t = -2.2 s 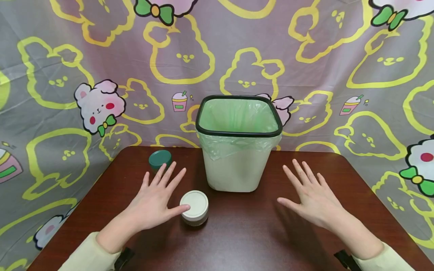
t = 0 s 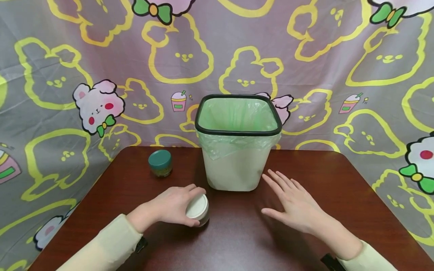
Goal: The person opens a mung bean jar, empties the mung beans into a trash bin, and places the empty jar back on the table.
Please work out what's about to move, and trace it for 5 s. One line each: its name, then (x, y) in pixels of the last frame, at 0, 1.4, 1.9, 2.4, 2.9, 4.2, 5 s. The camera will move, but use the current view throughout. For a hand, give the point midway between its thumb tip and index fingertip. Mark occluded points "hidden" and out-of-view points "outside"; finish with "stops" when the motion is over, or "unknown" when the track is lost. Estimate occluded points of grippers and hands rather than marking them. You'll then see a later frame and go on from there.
clear jar of mung beans: (200, 217) (230, 194) (237, 192) (239, 192) (242, 190) (243, 198) (245, 196)
white jar lid: (196, 205) (218, 184) (225, 182) (227, 183) (229, 179) (232, 186) (236, 183)
left hand: (201, 209) (224, 185) (232, 182) (234, 182) (228, 181) (235, 188) (235, 183)
right hand: (262, 193) (231, 194) (230, 192) (231, 192) (234, 188) (235, 194) (237, 192)

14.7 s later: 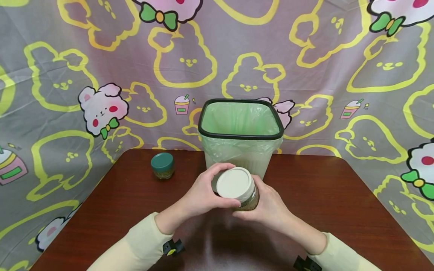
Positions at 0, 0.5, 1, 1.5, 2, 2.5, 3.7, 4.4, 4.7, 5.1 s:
clear jar of mung beans: (246, 199) (243, 195) (244, 193) (244, 193) (244, 193) (245, 193) (251, 191) (264, 185) (271, 183) (279, 176)
white jar lid: (235, 185) (226, 176) (203, 177) (182, 182) (175, 202) (173, 209) (170, 211) stops
left hand: (237, 184) (227, 176) (203, 175) (184, 180) (175, 201) (174, 210) (182, 189) (195, 145) (208, 135) (222, 133)
right hand: (239, 195) (239, 195) (241, 196) (241, 195) (241, 195) (242, 195) (247, 194) (260, 187) (267, 184) (276, 179)

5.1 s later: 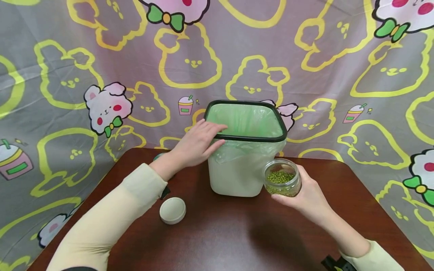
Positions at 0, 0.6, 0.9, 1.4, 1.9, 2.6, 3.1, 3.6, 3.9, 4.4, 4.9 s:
clear jar of mung beans: (282, 178) (296, 160) (297, 150) (299, 125) (295, 101) (277, 83) (264, 74) (261, 74) (262, 76) (265, 80) (264, 84)
right hand: (279, 181) (293, 163) (293, 153) (295, 127) (291, 100) (273, 81) (261, 75) (260, 74) (260, 78) (263, 82) (261, 86)

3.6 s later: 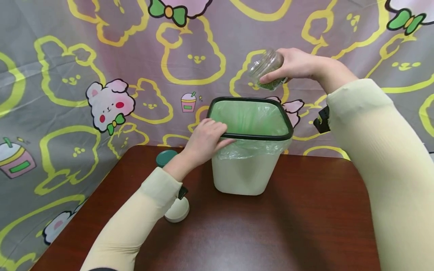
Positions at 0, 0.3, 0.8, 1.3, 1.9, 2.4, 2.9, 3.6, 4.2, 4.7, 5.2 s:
clear jar of mung beans: (267, 70) (268, 72) (271, 76) (269, 81) (270, 81) (270, 82) (269, 78) (268, 78) (271, 80) stops
right hand: (265, 70) (265, 75) (269, 79) (267, 82) (268, 82) (267, 80) (268, 80) (268, 79) (271, 82) stops

